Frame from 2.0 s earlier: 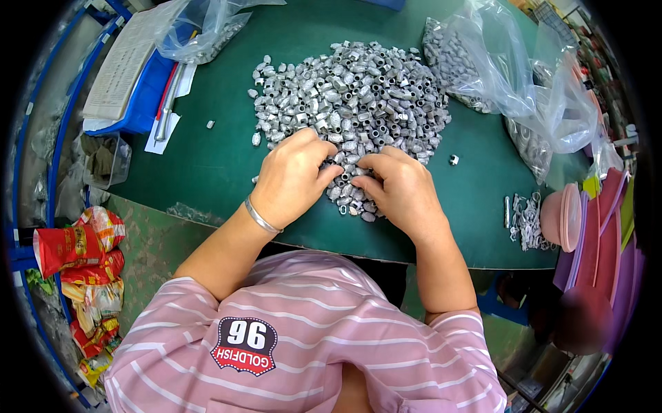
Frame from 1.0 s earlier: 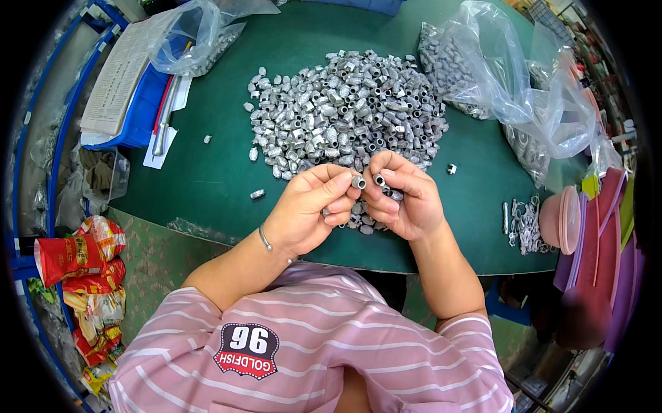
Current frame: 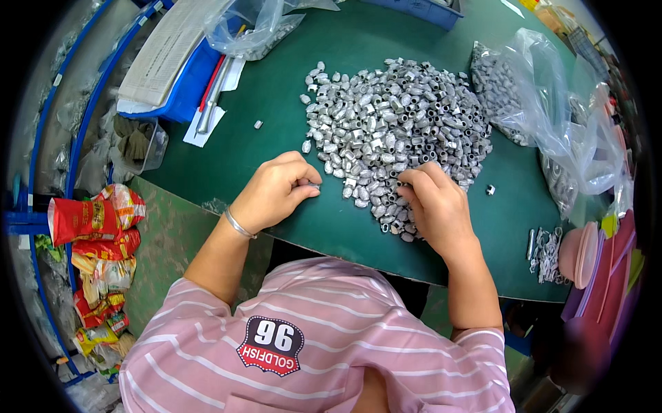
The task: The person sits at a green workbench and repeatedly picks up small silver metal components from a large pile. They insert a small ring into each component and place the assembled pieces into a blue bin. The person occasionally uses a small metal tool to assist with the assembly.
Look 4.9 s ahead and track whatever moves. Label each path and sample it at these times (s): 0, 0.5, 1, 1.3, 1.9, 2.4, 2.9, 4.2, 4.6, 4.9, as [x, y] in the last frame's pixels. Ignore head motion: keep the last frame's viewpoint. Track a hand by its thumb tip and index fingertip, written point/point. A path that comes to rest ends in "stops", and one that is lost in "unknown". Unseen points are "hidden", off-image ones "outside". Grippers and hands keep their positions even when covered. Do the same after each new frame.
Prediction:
handful of silver metal beads: hidden hidden hidden [357, 186] [342, 255] [332, 238] stops
silver metal bead: [313, 187] [387, 198] [394, 168] hidden hidden hidden hidden hidden hidden hidden
silver metal bead: hidden [402, 194] [423, 172] hidden hidden hidden hidden hidden hidden hidden
left hand: [314, 191]/[315, 181] [385, 200]/[383, 187] [376, 161]/[390, 159] [362, 148]/[381, 159] [360, 226]/[370, 239] [337, 209]/[348, 222] stops
right hand: [410, 190]/[406, 179] [401, 200]/[409, 187] [434, 165]/[423, 160] [467, 154]/[456, 166] [416, 220]/[419, 204] [454, 227]/[451, 214] [438, 211]/[437, 204] [466, 221]/[455, 225] [433, 230]/[443, 214] [434, 226]/[435, 213]

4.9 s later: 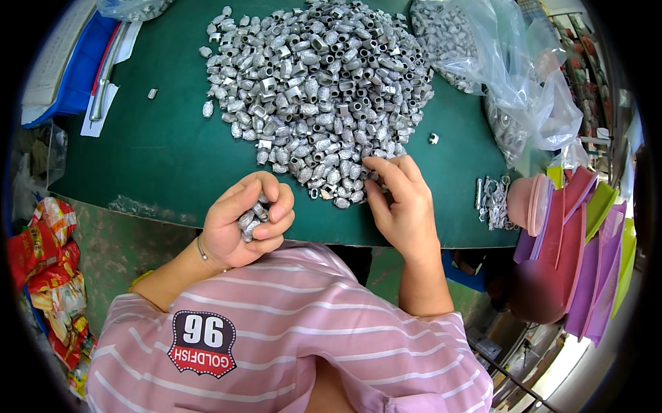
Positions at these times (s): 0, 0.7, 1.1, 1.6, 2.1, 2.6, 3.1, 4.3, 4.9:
silver metal bead: [372, 176] [381, 188] hidden hidden hidden hidden hidden hidden hidden
silver metal bead: hidden hidden hidden [370, 173] [393, 182] hidden hidden hidden hidden
silver metal bead: hidden hidden hidden hidden hidden hidden hidden [387, 199] [402, 205]
right hand: [372, 184]/[373, 170] [394, 177]/[378, 172] [394, 178]/[390, 175] [370, 180]/[376, 169] [404, 179]/[393, 165] [395, 185]/[395, 180] [387, 189]/[388, 182] [392, 204]/[391, 192] [404, 212]/[404, 194]

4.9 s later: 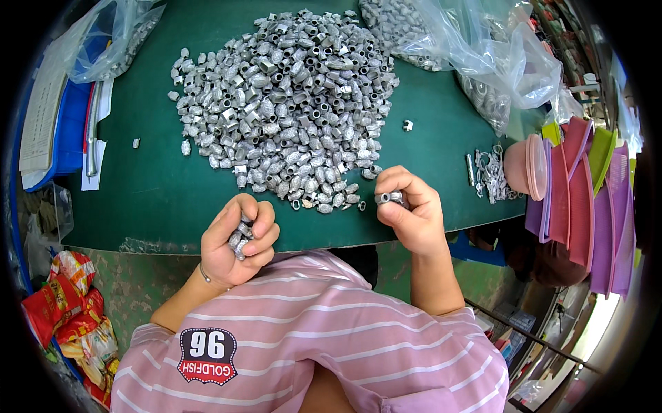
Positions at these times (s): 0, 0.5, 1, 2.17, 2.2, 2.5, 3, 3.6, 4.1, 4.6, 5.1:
small bunch of silver metal beads: [397, 198] [406, 208] [401, 184] [404, 192] [404, 192] [404, 195] [404, 198] [387, 171] [392, 190] [405, 189] [387, 200]
silver metal bead: [383, 198] [401, 185] hidden hidden hidden hidden hidden hidden hidden hidden hidden
silver metal bead: [368, 174] [368, 174] [368, 174] [367, 173] [366, 172] [375, 187] [396, 171] hidden hidden hidden hidden
silver metal bead: hidden hidden hidden hidden hidden hidden hidden [367, 160] [385, 160] [397, 164] hidden
right hand: [386, 205]/[383, 187] [414, 176]/[404, 177] [380, 180]/[382, 168] [369, 179]/[374, 172] [370, 179]/[374, 172] [380, 188]/[382, 177] [406, 165]/[396, 160] [367, 166]/[369, 154] [393, 167]/[389, 150] [408, 162]/[397, 155] [369, 198]/[369, 189]

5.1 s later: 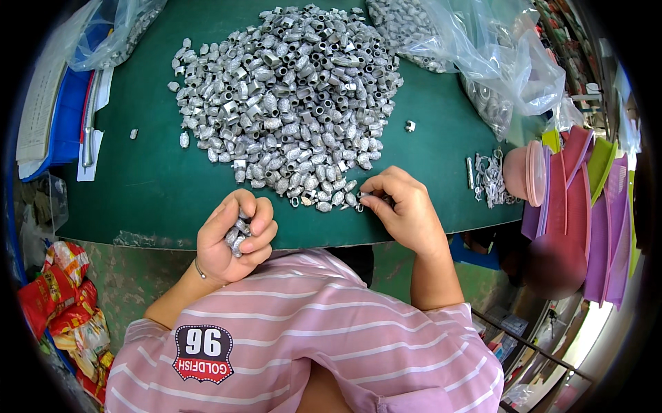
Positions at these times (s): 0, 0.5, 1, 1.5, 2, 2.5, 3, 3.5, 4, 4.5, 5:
handful of silver metal beads: [238, 234] [238, 234] [238, 235] [387, 80] [474, 13] hidden hidden hidden hidden hidden hidden
handful of silver metal beads: hidden hidden hidden hidden hidden hidden hidden hidden hidden [293, 226] [279, 207]
silver metal bead: [363, 195] [358, 190] [381, 194] hidden hidden hidden hidden hidden hidden hidden hidden
silver metal bead: hidden hidden hidden hidden hidden [349, 205] [344, 219] [288, 229] hidden hidden hidden
silver metal bead: hidden hidden hidden hidden hidden hidden hidden [348, 207] [372, 206] [337, 225] hidden
right hand: [369, 198]/[369, 189] [366, 196]/[366, 183] [387, 198]/[372, 188] [359, 130]/[332, 121] [495, 2]/outside [363, 193]/[356, 185] [349, 223]/[354, 213] [354, 213]/[357, 198] [378, 213]/[378, 196] [341, 242]/[339, 238] [344, 210]/[346, 203]

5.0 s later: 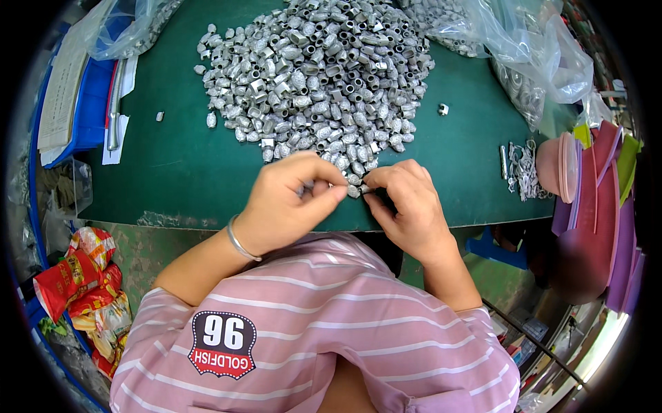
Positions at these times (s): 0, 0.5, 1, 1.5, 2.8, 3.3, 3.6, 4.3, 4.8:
handful of silver metal beads: [307, 188] [329, 205] [328, 195] hidden [289, 127] [277, 143] [270, 152] [255, 173] [284, 175]
silver metal bead: [353, 191] [365, 208] [356, 202] [358, 203] hidden hidden hidden hidden hidden
silver metal bead: [366, 188] [380, 196] [380, 199] [372, 193] [360, 90] hidden hidden hidden hidden
left hand: [334, 190]/[339, 181] [359, 213]/[362, 199] [344, 201]/[354, 193] [349, 209]/[355, 196] [296, 132]/[314, 111] [281, 124]/[300, 110] [281, 131]/[302, 116] [286, 168]/[288, 160] [323, 152]/[321, 140]
right hand: [375, 194]/[376, 186] [380, 207]/[398, 176] [393, 200]/[390, 189] [382, 199]/[384, 181] [364, 101]/[363, 81] outside [366, 1]/outside [401, 150]/[399, 139] [391, 152]/[389, 139]

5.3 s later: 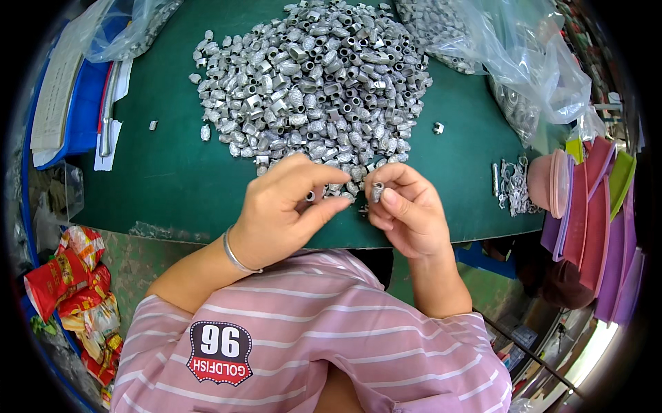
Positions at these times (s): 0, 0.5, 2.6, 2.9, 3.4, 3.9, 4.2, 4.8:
handful of silver metal beads: [309, 196] [319, 196] [304, 191] [298, 191] [300, 185] [294, 186] [301, 181] [289, 183]
silver metal bead: hidden hidden [350, 179] [335, 181] [333, 178] [321, 177] hidden hidden
silver metal bead: hidden hidden hidden hidden hidden [350, 166] [335, 173] [321, 180]
left hand: [341, 202]/[344, 178] [335, 202]/[338, 190] [334, 190]/[329, 177] [328, 182]/[338, 172] [333, 192]/[335, 170] [331, 190]/[324, 171] [329, 183]/[330, 169] [307, 181]/[326, 170]
right hand: [384, 193]/[377, 180] [370, 174]/[367, 167] [351, 183]/[356, 166] [340, 190]/[345, 177] [356, 155]/[360, 151] [354, 170]/[356, 159] [345, 177]/[347, 167] [376, 167]/[381, 160]

